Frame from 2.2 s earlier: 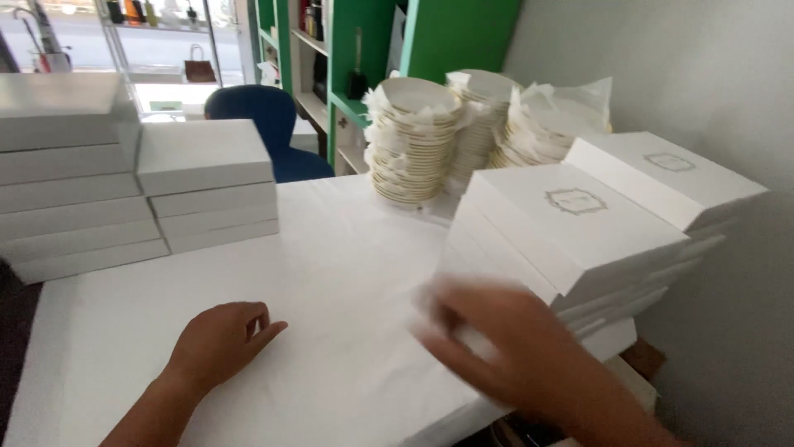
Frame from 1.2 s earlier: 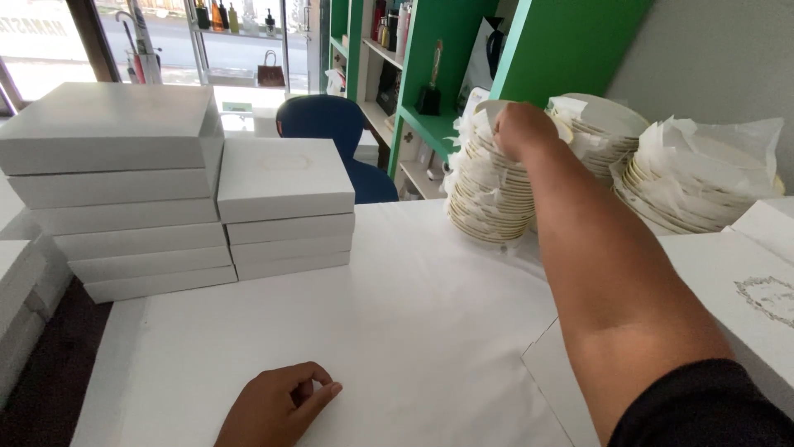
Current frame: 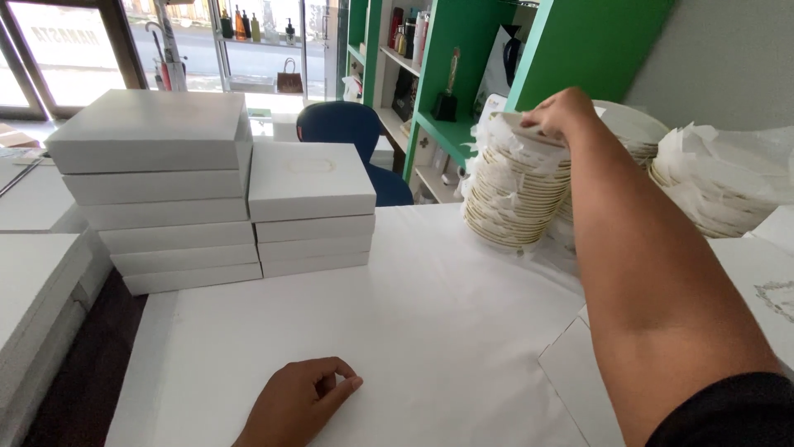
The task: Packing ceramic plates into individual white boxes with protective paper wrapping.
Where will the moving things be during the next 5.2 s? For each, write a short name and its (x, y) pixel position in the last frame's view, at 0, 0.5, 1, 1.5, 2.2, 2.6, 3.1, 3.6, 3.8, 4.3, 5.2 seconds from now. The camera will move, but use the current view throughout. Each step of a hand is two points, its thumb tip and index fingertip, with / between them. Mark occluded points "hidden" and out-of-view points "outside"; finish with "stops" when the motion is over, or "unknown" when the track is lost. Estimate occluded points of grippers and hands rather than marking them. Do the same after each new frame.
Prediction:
white plate with yellow rim: (527, 129) (505, 123) (534, 113) (538, 20) outside outside outside (444, 326) (443, 336) (432, 338) (432, 338)
white plate with yellow rim: hidden hidden (526, 121) (525, 29) outside outside outside outside outside outside outside
translucent white wrapping sheet: hidden hidden hidden (544, 144) (544, 144) (544, 144) (544, 144) (544, 144) (544, 144) (544, 144) (357, 368)
left hand: (354, 380)/(350, 397) (353, 384)/(352, 397) (352, 377)/(352, 394) (351, 373)/(354, 388) (300, 372)/(326, 358) (299, 388)/(308, 379) (291, 360)/(307, 354) (310, 380)/(310, 379) (304, 381)/(310, 391) (303, 373)/(310, 393) (250, 353)/(290, 321)
right hand: (514, 121)/(528, 121) (507, 150)/(518, 139) (530, 117)/(547, 102) (523, 53)/(535, 62) outside outside (396, 381)/(400, 367) (482, 315)/(470, 307) (478, 323)/(469, 315) (467, 240)/(490, 248) outside/(321, 446)

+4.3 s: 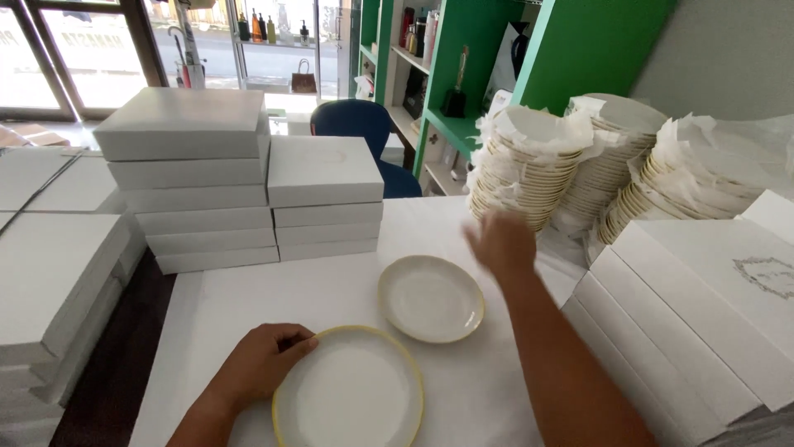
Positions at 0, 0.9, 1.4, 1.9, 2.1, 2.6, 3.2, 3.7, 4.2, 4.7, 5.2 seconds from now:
white plate with yellow rim: (431, 299) (431, 299) (431, 299) (431, 301) (432, 301) (431, 299) (431, 299) (431, 299) (431, 299) (428, 263) (379, 324)
translucent white wrapping sheet: (538, 129) (362, 335) (354, 384) (352, 380) (351, 381) (346, 332) (339, 331) (358, 396) (354, 406) (351, 404) (351, 421)
left hand: (314, 340)/(320, 359) (267, 318)/(302, 294) (282, 353)/(293, 323) (282, 362)/(290, 336) (286, 349)/(285, 344) (300, 317)/(303, 307) (278, 326)/(275, 332) (317, 362)/(281, 374) (296, 338)/(286, 331) (322, 359)/(320, 312) (318, 344)/(307, 312)
right hand: (469, 226)/(490, 234) (341, 402)/(329, 399) (420, 317)/(421, 313) (467, 296)/(473, 290) (471, 295)/(478, 286) (402, 302)/(402, 302) (418, 328)/(411, 325) (421, 366)/(416, 376) (470, 282)/(490, 277) (479, 274)/(474, 269) (437, 295)/(423, 293)

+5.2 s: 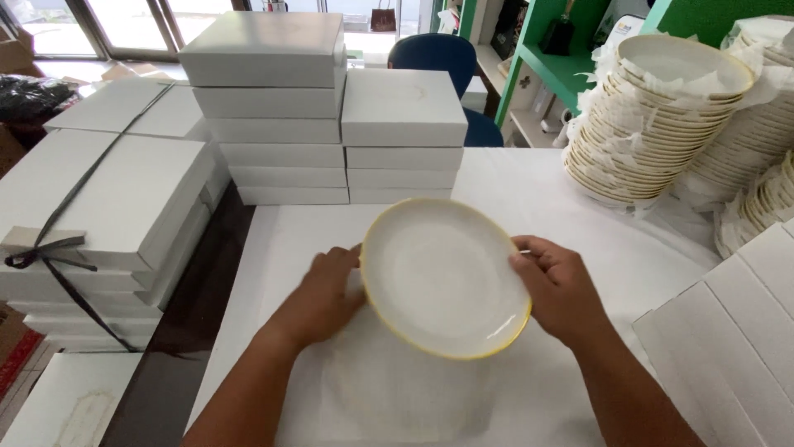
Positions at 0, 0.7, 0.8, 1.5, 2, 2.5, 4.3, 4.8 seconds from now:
white plate with yellow rim: (445, 278) (455, 264) (446, 285) (432, 325) (418, 345) (406, 361) stops
translucent white wrapping sheet: (404, 370) (427, 373) (426, 380) (417, 412) (438, 429) (366, 392) stops
left hand: (378, 290)/(368, 256) (376, 281)/(379, 281) (374, 281)/(378, 279) (359, 282)/(365, 285) (363, 284)/(367, 287) (370, 278)/(352, 292) outside outside
right hand: (514, 254)/(497, 250) (520, 250)/(506, 246) (510, 260)/(495, 256) (486, 278)/(467, 272) (475, 297)/(465, 284) (486, 271)/(482, 291) unknown

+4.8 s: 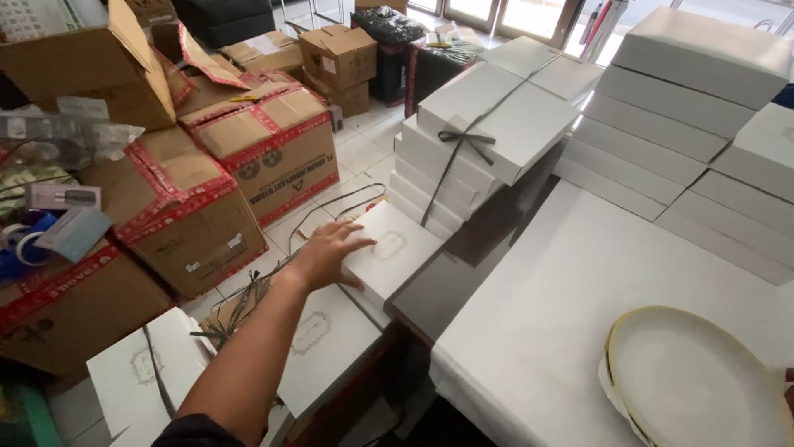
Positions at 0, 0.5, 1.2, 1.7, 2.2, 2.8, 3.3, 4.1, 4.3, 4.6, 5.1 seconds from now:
white box with gold emblem: (387, 247) (393, 237) (579, 267) (715, 269) (729, 293) (719, 301) (705, 293) (708, 299) (710, 284) (700, 274) (719, 283)
left hand: (364, 288)/(374, 242) (365, 227)/(347, 208) (518, 199)/(528, 180) (742, 252)/(703, 201) (734, 301)/(725, 215) (740, 315)/(762, 242) (686, 270)/(706, 249) (714, 254)/(702, 285) (706, 240)/(697, 273) (698, 237)/(681, 273) (700, 277)/(698, 239)

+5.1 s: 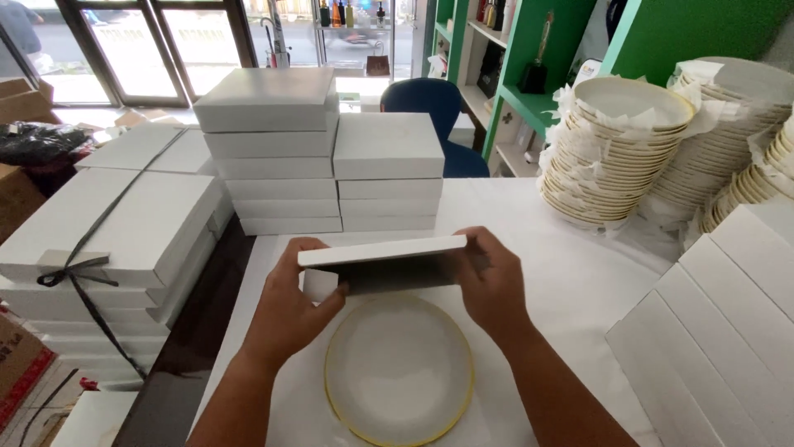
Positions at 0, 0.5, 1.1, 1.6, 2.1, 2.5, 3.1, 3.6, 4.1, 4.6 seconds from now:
white plate with yellow rim: (399, 369) (399, 369) (399, 369) (443, 382) (520, 400) (521, 374) hidden hidden (400, 247) (404, 254)
white plate with yellow rim: hidden hidden hidden (440, 387) (514, 405) (515, 384) hidden hidden (399, 259) (403, 264)
translucent white wrapping sheet: (476, 425) (476, 425) (476, 425) outside outside (506, 422) hidden hidden (412, 228) (409, 236)
white box with gold emblem: (385, 264) (406, 260) (405, 257) (418, 267) (453, 296) (463, 311) (462, 313) (468, 292) (400, 290) (400, 293)
left hand: (344, 285)/(325, 257) (330, 300)/(357, 294) (340, 297)/(373, 265) (364, 319)/(390, 291) (410, 369)/(441, 343) (453, 423)/(452, 401) outside/(454, 399) (407, 328)/(405, 295) (366, 304)/(356, 265) (353, 294)/(329, 258)
right hand: (454, 247)/(448, 245) (476, 233)/(474, 231) (473, 325)/(502, 344) (511, 380)/(493, 386) (586, 372)/(561, 392) (566, 334)/(561, 367) (526, 306)/(502, 321) (555, 278)/(523, 283) (442, 277)/(450, 253) (448, 283)/(470, 246)

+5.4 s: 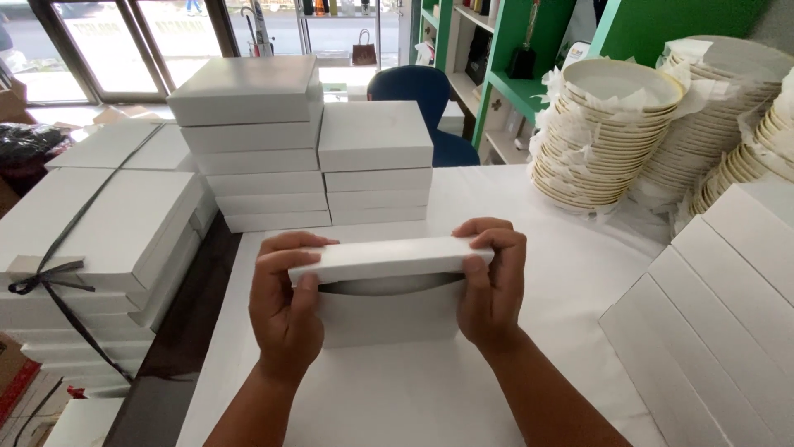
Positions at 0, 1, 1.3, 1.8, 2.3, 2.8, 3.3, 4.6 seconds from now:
white box with gold emblem: (390, 288) (392, 287) (387, 290) (374, 292) (405, 328) (423, 355) (394, 110) (369, 108)
left hand: (304, 274)/(314, 254) (349, 299)/(313, 270) (348, 292)/(318, 271) (356, 285)/(351, 286) (360, 362)/(345, 308) outside (328, 282)/(332, 285) (329, 299)/(347, 289)
right hand: (480, 258)/(476, 247) (452, 287)/(479, 255) (446, 280)/(473, 253) (391, 285)/(384, 282) (517, 332)/(521, 300) (508, 393)/(504, 381) (448, 100)/(452, 102) (422, 110)/(419, 96)

